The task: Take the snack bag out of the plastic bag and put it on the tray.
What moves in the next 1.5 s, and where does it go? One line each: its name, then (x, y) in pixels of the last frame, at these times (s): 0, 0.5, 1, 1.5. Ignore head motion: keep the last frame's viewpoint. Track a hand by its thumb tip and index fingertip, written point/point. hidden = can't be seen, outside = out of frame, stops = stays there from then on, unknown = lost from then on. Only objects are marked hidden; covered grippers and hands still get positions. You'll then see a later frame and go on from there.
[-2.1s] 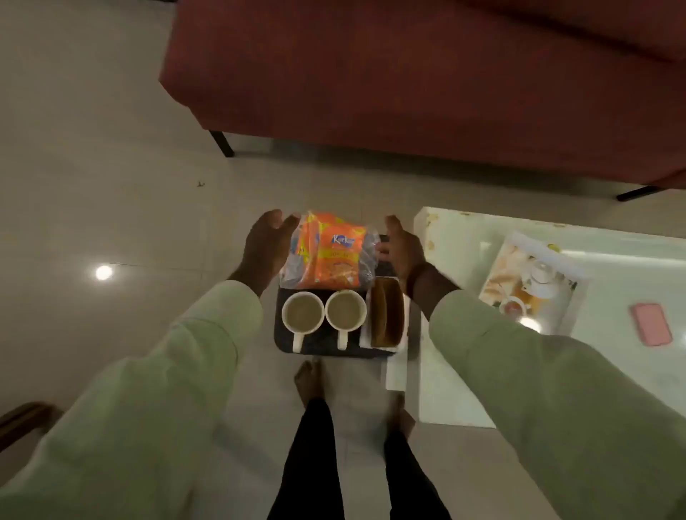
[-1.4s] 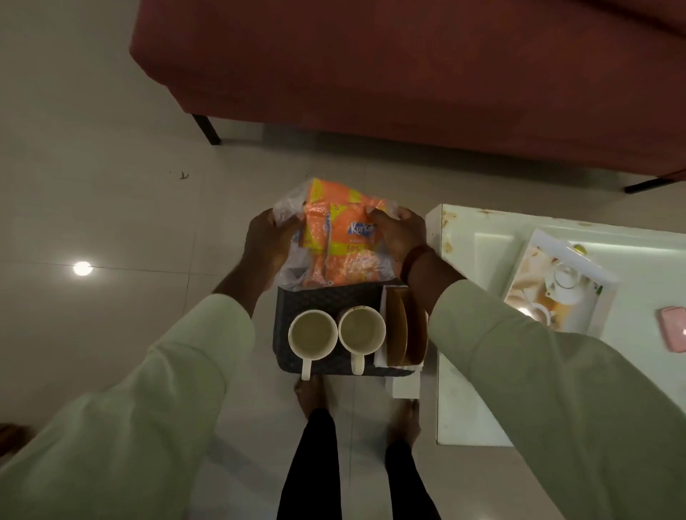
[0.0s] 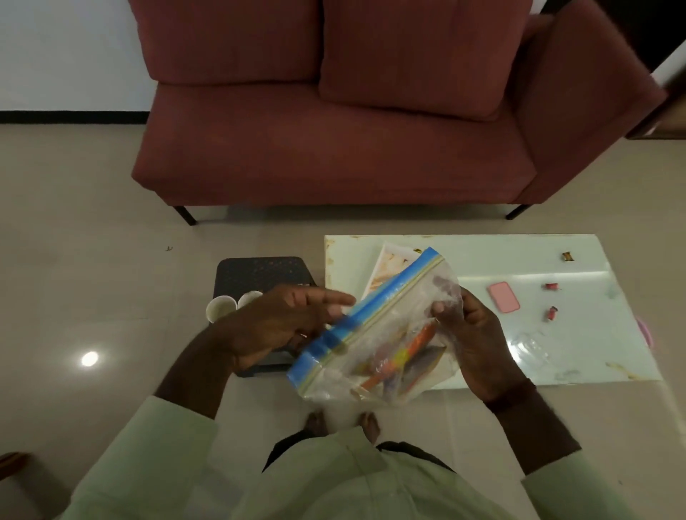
clear zip bag with blue seal: (381, 338) (391, 352) (460, 367) (502, 352)
left hand: (341, 304)/(356, 300) (397, 328)/(403, 335) (456, 348)/(459, 354) (492, 342)/(499, 351)
right hand: (437, 302)/(429, 283) (422, 317)/(427, 322) (466, 342)/(469, 357) (511, 326)/(517, 347)

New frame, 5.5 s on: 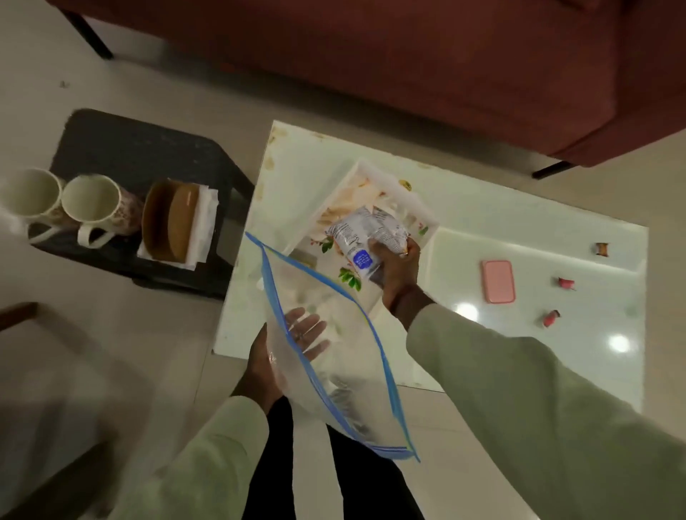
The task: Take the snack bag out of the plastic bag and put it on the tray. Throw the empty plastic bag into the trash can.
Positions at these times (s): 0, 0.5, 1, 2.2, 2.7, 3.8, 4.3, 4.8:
clear zip bag with blue seal: hidden (350, 343) (338, 345) outside outside outside (624, 360) (628, 352)
orange Kurkure snack packet: (367, 238) (351, 242) stops
right hand: (364, 244)/(387, 235) (430, 285)/(451, 223) (299, 478)/(336, 306) outside outside outside (640, 362)/(629, 368) (676, 382)/(674, 379)

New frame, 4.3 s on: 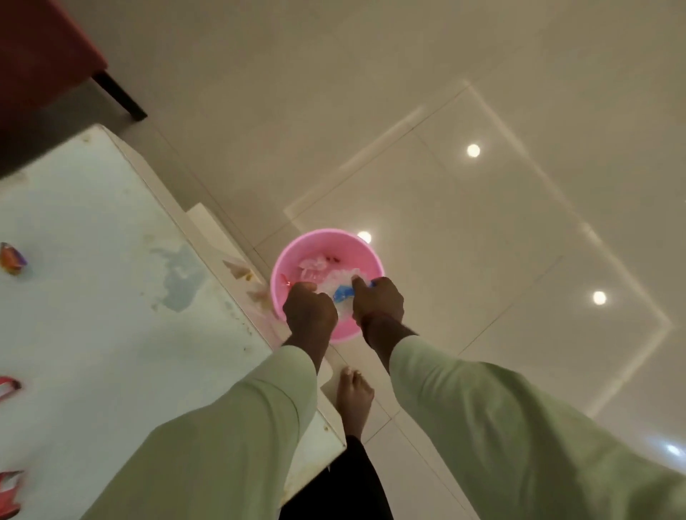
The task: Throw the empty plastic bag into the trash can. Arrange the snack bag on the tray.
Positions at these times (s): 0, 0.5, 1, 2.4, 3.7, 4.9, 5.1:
clear zip bag with blue seal: (341, 292) (330, 280) (330, 280) (330, 280) hidden hidden hidden
left hand: (317, 298)/(312, 286) (327, 313)/(321, 276) outside/(167, 477) unknown
right hand: (357, 275)/(368, 284) (365, 306)/(380, 284) outside/(479, 443) unknown

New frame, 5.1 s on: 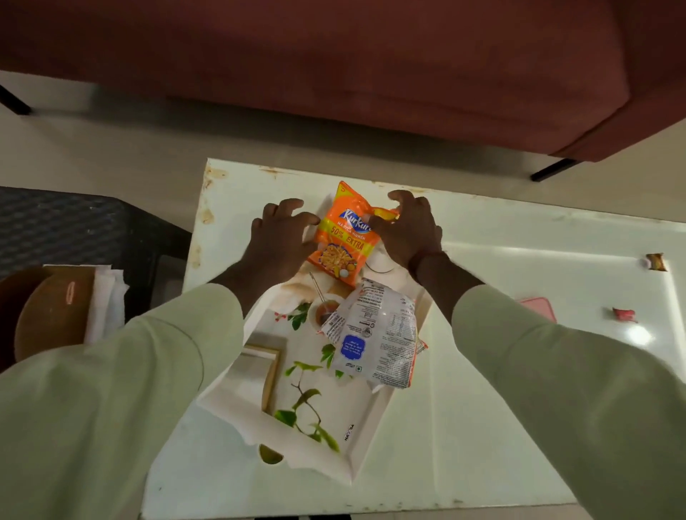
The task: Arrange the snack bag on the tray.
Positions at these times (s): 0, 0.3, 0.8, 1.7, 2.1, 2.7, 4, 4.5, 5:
orange Kurkure snack packet: (377, 332) (377, 332) (397, 314) (418, 258) stops
orange Kurkure snack packet: hidden hidden (386, 355) (386, 355) (371, 344) (367, 307) (363, 287) stops
left hand: (321, 241)/(314, 220) (320, 311)/(337, 270) (372, 317)/(378, 312) (374, 262)/(378, 250) (321, 375)/(349, 317) (330, 299)/(333, 313) (327, 469)/(290, 377) outside outside
right hand: (366, 213)/(386, 200) (434, 337)/(412, 297) (438, 336)/(427, 321) (454, 274)/(481, 243) (378, 410)/(378, 368) (391, 265)/(385, 274) (400, 446)/(468, 379) outside outside/(314, 508)

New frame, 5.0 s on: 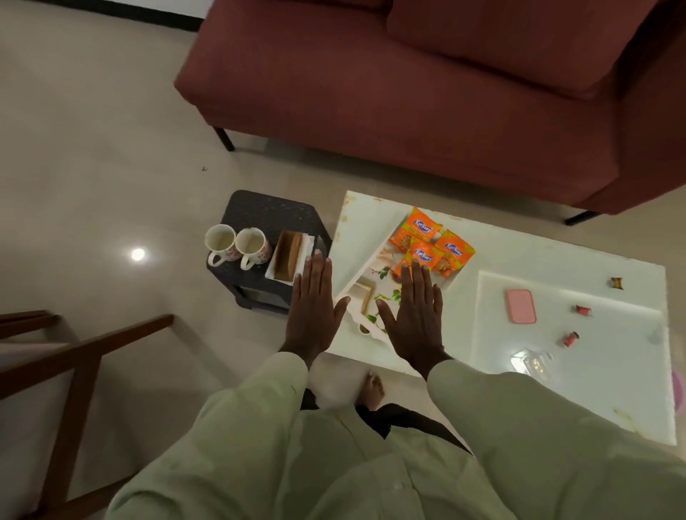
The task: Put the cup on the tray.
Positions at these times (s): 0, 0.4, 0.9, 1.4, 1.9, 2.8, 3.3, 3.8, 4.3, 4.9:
white mug with red flowers: (221, 240) (221, 240) (221, 240) (221, 240) (220, 238) (297, 217) (379, 265) (384, 276) (389, 273) (390, 274)
white mug with red flowers: (253, 244) (253, 244) (253, 244) (253, 244) (252, 242) (343, 240) (409, 291) stops
left hand: (348, 296)/(325, 262) (267, 278)/(248, 244) (193, 250)/(199, 260) (211, 253)/(213, 260) (213, 256)/(218, 264) (278, 239)/(285, 252) (362, 278)/(364, 289) (369, 290)/(371, 300) (375, 288)/(378, 297) (344, 292)/(342, 275)
right hand: (383, 300)/(407, 269) (295, 272)/(320, 242) (236, 247)/(248, 252) (253, 251)/(249, 262) (248, 257)/(235, 268) (336, 262)/(320, 271) (400, 308)/(384, 314) (401, 310)/(387, 315) (406, 306)/(392, 308) (360, 308)/(381, 309)

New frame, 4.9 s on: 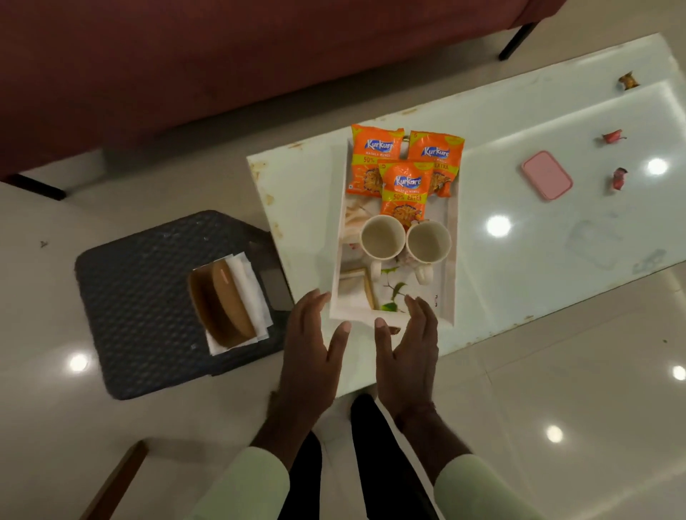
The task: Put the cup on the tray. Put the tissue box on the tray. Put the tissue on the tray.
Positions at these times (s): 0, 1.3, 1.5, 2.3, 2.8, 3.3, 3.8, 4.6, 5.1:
brown tissue holder: (221, 303) (219, 307) (224, 304) (378, 303) (390, 299) stops
stack of white tissues: (250, 296) (250, 296) (250, 296) (250, 296) (250, 296) (250, 296) (250, 296) (228, 299) (290, 306)
left hand: (348, 318)/(326, 291) (189, 287)/(217, 267) (194, 289)/(214, 264) (350, 309)/(356, 279) (366, 312)/(365, 282) (339, 299)/(338, 268) (217, 291)/(205, 269) (213, 299)/(202, 285) (280, 314)/(268, 295)
right hand: (382, 321)/(408, 300) (212, 342)/(248, 316) (221, 339)/(251, 314) (409, 325)/(422, 295) (424, 319)/(433, 289) (397, 325)/(421, 294) (249, 316)/(280, 290) (245, 317)/(255, 314) (323, 319)/(312, 313)

